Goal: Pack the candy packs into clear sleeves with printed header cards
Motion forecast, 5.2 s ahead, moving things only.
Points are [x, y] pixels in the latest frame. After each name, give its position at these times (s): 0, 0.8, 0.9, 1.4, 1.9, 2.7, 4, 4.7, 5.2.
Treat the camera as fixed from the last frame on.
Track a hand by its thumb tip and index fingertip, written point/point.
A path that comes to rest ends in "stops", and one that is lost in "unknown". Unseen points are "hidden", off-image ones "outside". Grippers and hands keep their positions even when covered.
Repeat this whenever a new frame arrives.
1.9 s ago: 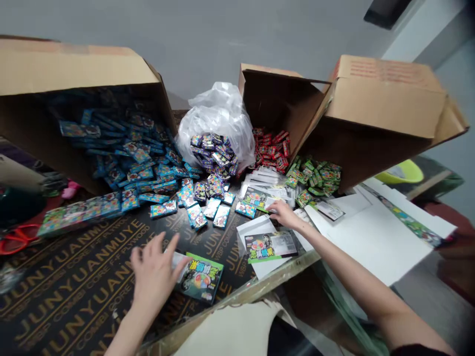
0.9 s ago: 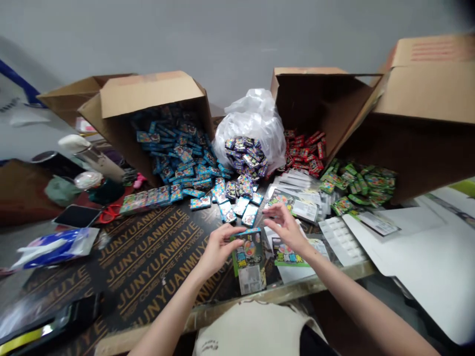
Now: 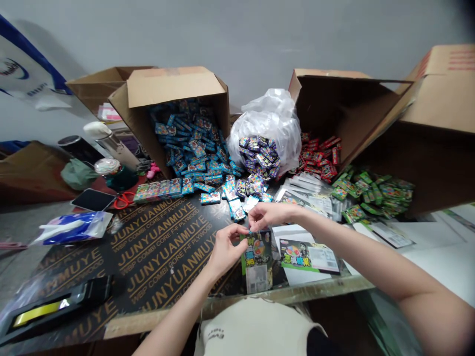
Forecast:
filled clear sleeve with printed card: [258, 262] [226, 237] [185, 201] [158, 188] stops
clear sleeve with printed card: [307, 207] [307, 207] [307, 207] [307, 207] [307, 207] [330, 200] outside [256, 308] [259, 282]
left hand: [248, 239]/[250, 236] [216, 235]/[217, 226] [181, 215]/[183, 203] [171, 200]/[170, 187] [213, 238]/[199, 221] [238, 259]/[234, 236] [268, 325]/[269, 307] [246, 272]/[243, 281] [255, 268]/[253, 254]
right hand: [253, 233]/[256, 231] [270, 215]/[269, 201] [261, 234]/[260, 219] [235, 268]/[228, 248] [287, 211]/[292, 195] [340, 190]/[333, 192] [272, 320]/[264, 285] [264, 310]/[255, 292] [271, 268]/[262, 247]

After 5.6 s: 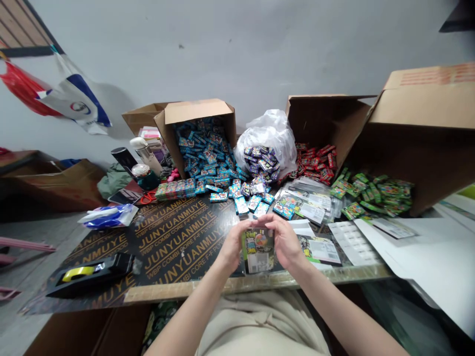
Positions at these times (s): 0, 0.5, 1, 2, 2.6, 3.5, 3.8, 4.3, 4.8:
clear sleeve with printed card: [258, 249] [263, 253] [265, 249] [254, 241] [224, 244] [220, 244] [219, 243] [221, 224] [221, 224]
blue candy pack: [200, 186] [200, 186] [200, 186] [200, 186] [200, 186] [199, 184] [200, 185] [235, 210] [249, 220]
left hand: [248, 224]/[256, 225] [261, 241]/[262, 236] [261, 241]/[260, 237] [238, 229]/[240, 226] [237, 266]/[234, 228] [205, 194]/[205, 181] [208, 192]/[206, 176] [232, 205]/[231, 196] [241, 211]/[241, 209]
right hand: [267, 226]/[262, 222] [270, 234]/[266, 228] [269, 231]/[266, 231] [269, 242]/[267, 227] [244, 229]/[243, 222] [245, 229]/[241, 226] [245, 228]/[242, 227] [236, 218]/[243, 196] [249, 228]/[255, 198]

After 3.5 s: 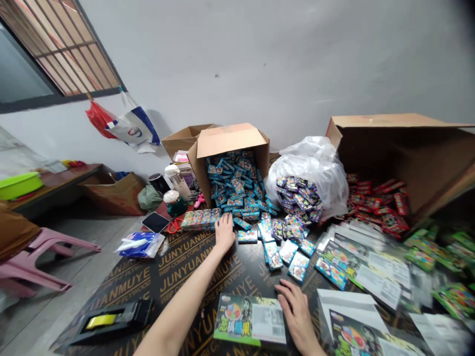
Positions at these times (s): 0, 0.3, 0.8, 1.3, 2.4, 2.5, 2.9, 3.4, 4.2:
clear sleeve with printed card: [250, 320] [249, 319] [258, 317] [258, 317] [256, 324] [256, 321] [255, 317] [259, 311] [258, 304]
blue candy pack: [226, 217] [227, 218] [272, 274] [292, 295] [298, 312] [299, 308] [297, 311] [296, 318] [295, 316]
left hand: [232, 232]/[233, 215] [236, 231]/[234, 211] [271, 279]/[266, 252] [282, 286]/[277, 271] outside/[277, 303] [274, 350]/[276, 301] [276, 344]/[287, 307] [276, 337]/[287, 288] [277, 337]/[277, 283]
right hand: [281, 298]/[276, 289] [282, 297]/[276, 290] [275, 297]/[282, 259] [296, 326]/[300, 265] [304, 334]/[299, 295] [304, 332]/[299, 295] [304, 335]/[297, 295] [303, 343]/[293, 301] [305, 339]/[287, 293]

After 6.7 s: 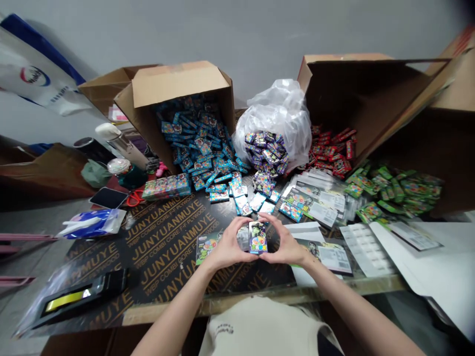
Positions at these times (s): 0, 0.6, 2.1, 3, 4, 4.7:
clear sleeve with printed card: [224, 245] [230, 246] [230, 242] [224, 241] [239, 239] [239, 240]
blue candy pack: [291, 212] [291, 212] [276, 212] [262, 234] hidden hidden
left hand: [258, 258]/[254, 221] [238, 260]/[238, 225] [257, 234]/[252, 219] [234, 254]/[231, 219] [243, 248]/[241, 217] [244, 250]/[246, 228]
right hand: [264, 255]/[262, 216] [266, 261]/[259, 229] [282, 216]/[278, 205] [266, 249]/[263, 220] [296, 197]/[301, 182] [321, 179]/[322, 165]

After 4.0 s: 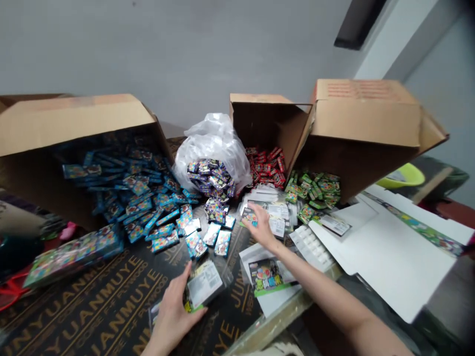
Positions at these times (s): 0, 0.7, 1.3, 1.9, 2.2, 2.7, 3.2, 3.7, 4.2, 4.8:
clear sleeve with printed card: [189, 297] [192, 296] [174, 319] [169, 321] [181, 327] [182, 337] [176, 337] [193, 336] [187, 315] [189, 314]
red candy pack: hidden [261, 186] [245, 216] [245, 216] [245, 216] [245, 216] [245, 216] [246, 214] [216, 256] [222, 275]
green candy pack: hidden hidden [292, 191] [211, 299] [211, 299] [211, 299] [211, 299] [211, 299] hidden hidden
left hand: [199, 303]/[190, 265] [202, 305]/[200, 274] [191, 320]/[185, 303] [185, 325]/[175, 297] [196, 336]/[188, 303] [188, 348]/[188, 314] [176, 345]/[181, 299] outside/[210, 293] [210, 271]/[206, 257] [206, 299]/[194, 265]
right hand: [245, 221]/[247, 204] [263, 196]/[261, 183] [287, 198]/[293, 187] [224, 283]/[215, 281] [220, 298]/[215, 309] [212, 315]/[206, 319] [211, 312]/[211, 315] [243, 226]/[238, 200] [216, 278]/[216, 239] [227, 294]/[217, 260]

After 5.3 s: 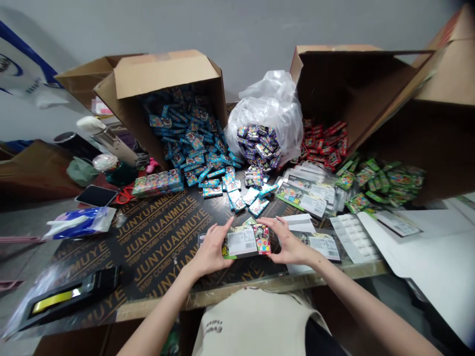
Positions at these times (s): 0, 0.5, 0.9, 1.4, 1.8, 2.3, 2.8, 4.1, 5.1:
clear sleeve with printed card: [232, 242] [229, 248] [225, 241] [212, 241] [207, 245] [211, 239] [223, 242] [254, 248] [258, 250]
red candy pack: [263, 239] [261, 240] [252, 229] hidden hidden hidden hidden hidden hidden
green candy pack: hidden hidden hidden [252, 226] [244, 236] [252, 224] [251, 233] hidden hidden
left hand: [230, 257]/[232, 219] [225, 263]/[223, 220] [224, 258]/[216, 218] [219, 253]/[216, 219] [249, 236]/[248, 246] [226, 254]/[220, 217] [227, 255]/[223, 215] [240, 225]/[249, 229] [251, 218]/[248, 215]
right hand: [270, 254]/[259, 223] [273, 253]/[258, 217] [260, 244]/[259, 209] [258, 236]/[255, 213] [251, 243]/[252, 213] [256, 235]/[252, 212] [257, 249]/[249, 214] [259, 211]/[261, 206] [264, 216]/[261, 214]

